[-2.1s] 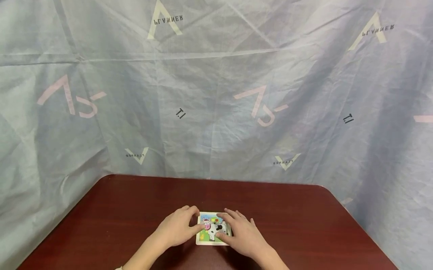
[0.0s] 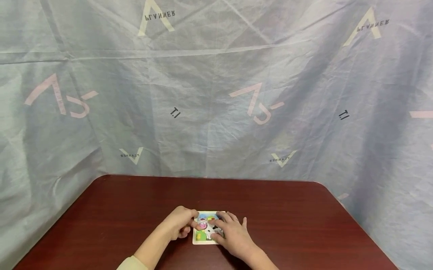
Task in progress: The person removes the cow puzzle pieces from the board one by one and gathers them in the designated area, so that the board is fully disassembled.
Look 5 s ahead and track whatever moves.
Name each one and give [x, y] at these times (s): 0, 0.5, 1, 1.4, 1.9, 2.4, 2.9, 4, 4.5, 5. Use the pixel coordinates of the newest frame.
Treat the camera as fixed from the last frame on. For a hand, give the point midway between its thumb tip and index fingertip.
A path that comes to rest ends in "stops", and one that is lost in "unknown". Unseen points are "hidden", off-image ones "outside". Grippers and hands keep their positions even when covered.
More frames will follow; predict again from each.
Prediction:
blue corner puzzle piece with cow's ear: [202, 217] [202, 217] [203, 216] [202, 215] [201, 215] [201, 215] [192, 215] [160, 218] [150, 218] [149, 218]
left hand: [201, 216] [201, 218] [202, 213] [202, 214] [202, 213] [200, 215] [192, 215] [158, 217] [148, 219] [147, 217]

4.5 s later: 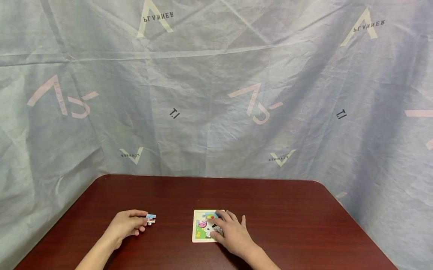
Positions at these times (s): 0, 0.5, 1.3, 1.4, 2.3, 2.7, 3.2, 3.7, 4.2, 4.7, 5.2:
blue, green and yellow edge puzzle piece: [210, 216] [210, 216] [210, 216] [210, 216] [210, 216] [210, 216] [210, 216] [211, 216] [210, 215] [210, 214] [200, 213]
left hand: [149, 219] [148, 218] [146, 217] [147, 216] [186, 215] [199, 215] [207, 217] [208, 217] [208, 215] [206, 214] [196, 213]

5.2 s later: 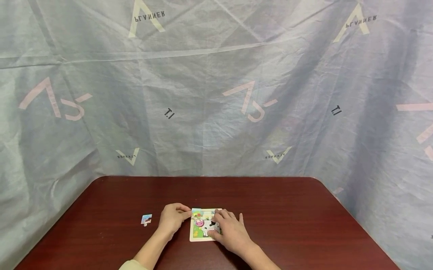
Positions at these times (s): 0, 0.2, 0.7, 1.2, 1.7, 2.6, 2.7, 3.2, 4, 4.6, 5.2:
blue, green and yellow edge puzzle piece: [197, 213] [192, 213] [178, 214] [169, 214] stops
left hand: [193, 212] [189, 212] [175, 213] [166, 214] [162, 214] [168, 211] [170, 212] [186, 214] [207, 213] [214, 216] [215, 216]

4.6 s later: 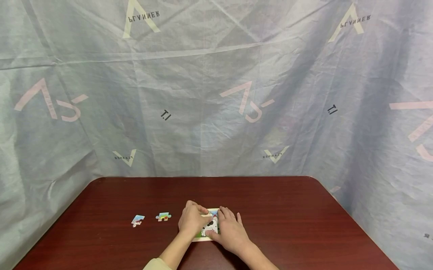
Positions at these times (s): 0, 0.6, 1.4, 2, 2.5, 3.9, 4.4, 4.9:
blue corner puzzle piece with red barn: [214, 214] [214, 215] [214, 213] [213, 213] [202, 213] [177, 214] stops
left hand: [213, 217] [214, 217] [215, 213] [214, 213] [203, 214] [178, 218] [184, 216] [195, 223]

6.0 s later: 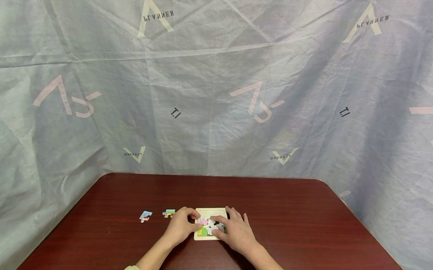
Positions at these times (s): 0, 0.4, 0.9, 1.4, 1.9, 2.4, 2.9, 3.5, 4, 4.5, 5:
pink cow snout puzzle piece: [204, 222] [204, 221] [202, 219] [190, 220] [172, 225] [153, 228] [143, 231] [138, 230] stops
left hand: [204, 223] [203, 220] [200, 216] [188, 216] [171, 221] [153, 223] [143, 225] [138, 224] [141, 218] [164, 209] [194, 208]

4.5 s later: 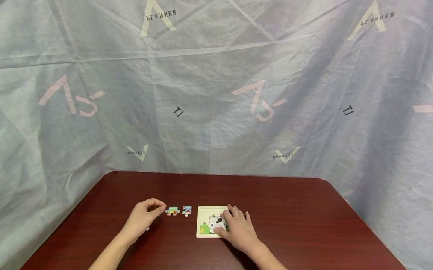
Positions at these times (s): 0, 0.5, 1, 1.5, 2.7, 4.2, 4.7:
white cow body puzzle piece: [213, 221] [213, 221] [213, 221] [215, 220] [216, 218] [182, 220] [170, 223]
left hand: [167, 207] [197, 206] [214, 212] [216, 219] [216, 214] [185, 214] [173, 216]

